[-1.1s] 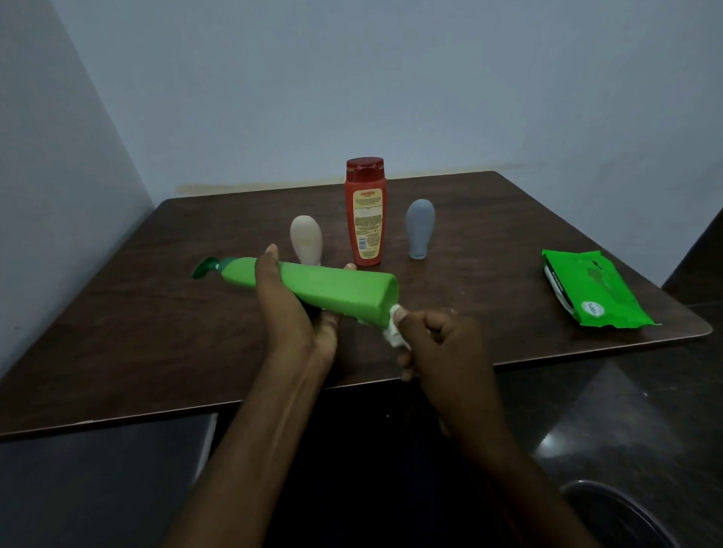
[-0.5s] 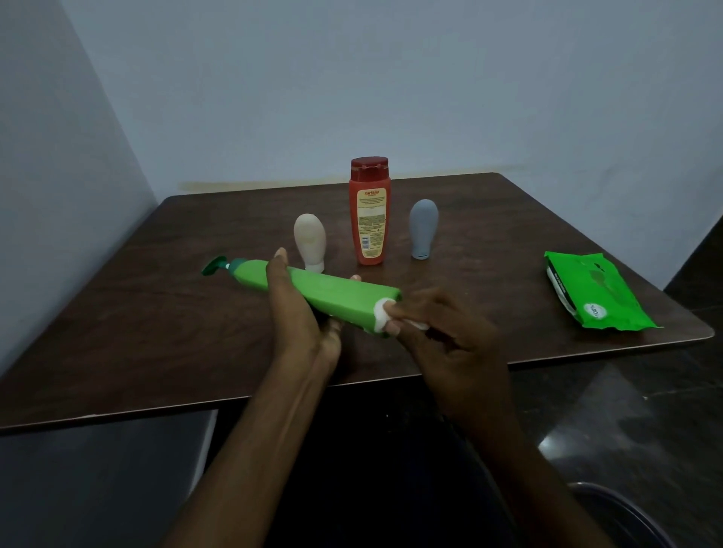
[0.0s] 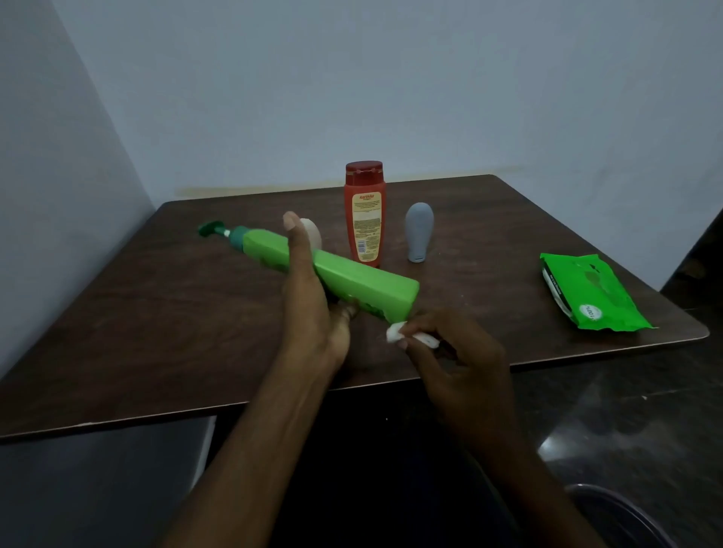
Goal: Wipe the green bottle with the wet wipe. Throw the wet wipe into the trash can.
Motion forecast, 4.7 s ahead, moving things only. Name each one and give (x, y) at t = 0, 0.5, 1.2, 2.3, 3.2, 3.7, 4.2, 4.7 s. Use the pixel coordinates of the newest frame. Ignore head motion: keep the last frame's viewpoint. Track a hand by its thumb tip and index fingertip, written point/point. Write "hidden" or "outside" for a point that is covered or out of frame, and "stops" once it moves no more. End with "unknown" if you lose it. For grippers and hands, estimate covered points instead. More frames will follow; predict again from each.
green pump bottle: (323, 271) (425, 192) (492, 182) (488, 192) (488, 192) hidden hidden hidden
crumpled white wet wipe: (402, 333) (457, 308) (513, 257) (532, 233) outside outside outside outside
left hand: (298, 222)/(319, 233) (457, 209)/(409, 180) (512, 201)/(477, 163) (497, 183)/(469, 153) outside outside (636, 546)/(637, 541) (603, 546)/(600, 533)
right hand: (404, 340)/(402, 331) (454, 311)/(458, 300) (512, 257)/(517, 245) (541, 238)/(538, 219) outside outside outside outside

